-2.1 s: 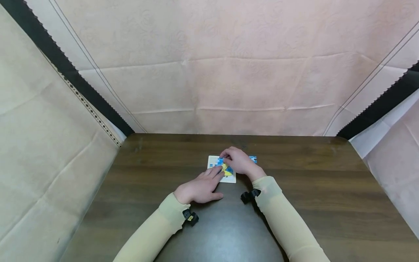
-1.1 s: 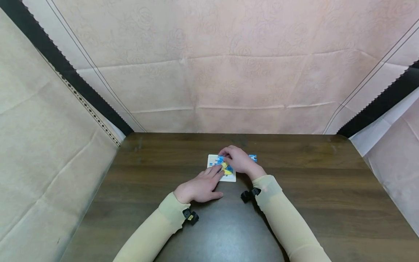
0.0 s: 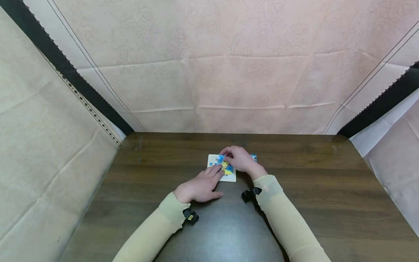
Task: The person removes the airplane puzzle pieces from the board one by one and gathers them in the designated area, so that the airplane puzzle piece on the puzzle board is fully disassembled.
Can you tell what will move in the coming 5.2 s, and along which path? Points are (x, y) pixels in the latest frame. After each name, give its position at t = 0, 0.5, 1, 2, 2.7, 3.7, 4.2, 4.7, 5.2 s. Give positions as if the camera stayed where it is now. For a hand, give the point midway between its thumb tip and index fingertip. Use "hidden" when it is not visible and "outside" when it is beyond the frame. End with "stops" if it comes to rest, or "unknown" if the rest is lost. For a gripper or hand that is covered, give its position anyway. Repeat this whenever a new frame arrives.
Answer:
blue sky puzzle edge piece: (221, 158) (221, 158) (221, 157) (262, 158) (266, 159) (265, 158) (265, 158) (265, 158) hidden
left hand: (222, 182) (227, 180) (230, 177) (231, 177) stops
right hand: (220, 157) (221, 158) (222, 157) (262, 155) (264, 160) (264, 159) (263, 159) (263, 159) (251, 155)

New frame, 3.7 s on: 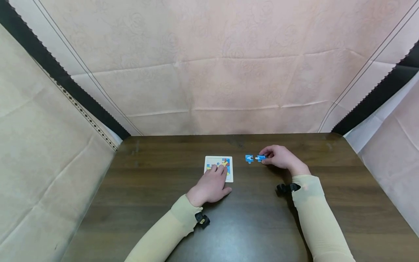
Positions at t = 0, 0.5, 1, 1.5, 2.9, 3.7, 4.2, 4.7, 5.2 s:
right hand: (260, 159) (259, 159) (260, 159) (247, 155) (225, 161) stops

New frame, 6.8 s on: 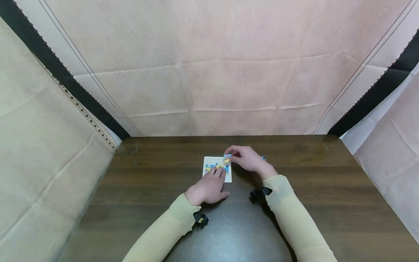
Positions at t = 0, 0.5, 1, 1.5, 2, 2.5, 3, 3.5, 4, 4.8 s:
blue and yellow puzzle corner piece: (228, 158) (242, 156) (264, 154) (275, 158) (274, 159) stops
right hand: (225, 157) (241, 154) (263, 152) (274, 156) (271, 160) (270, 160) (270, 161) (270, 161) (270, 161) (269, 156)

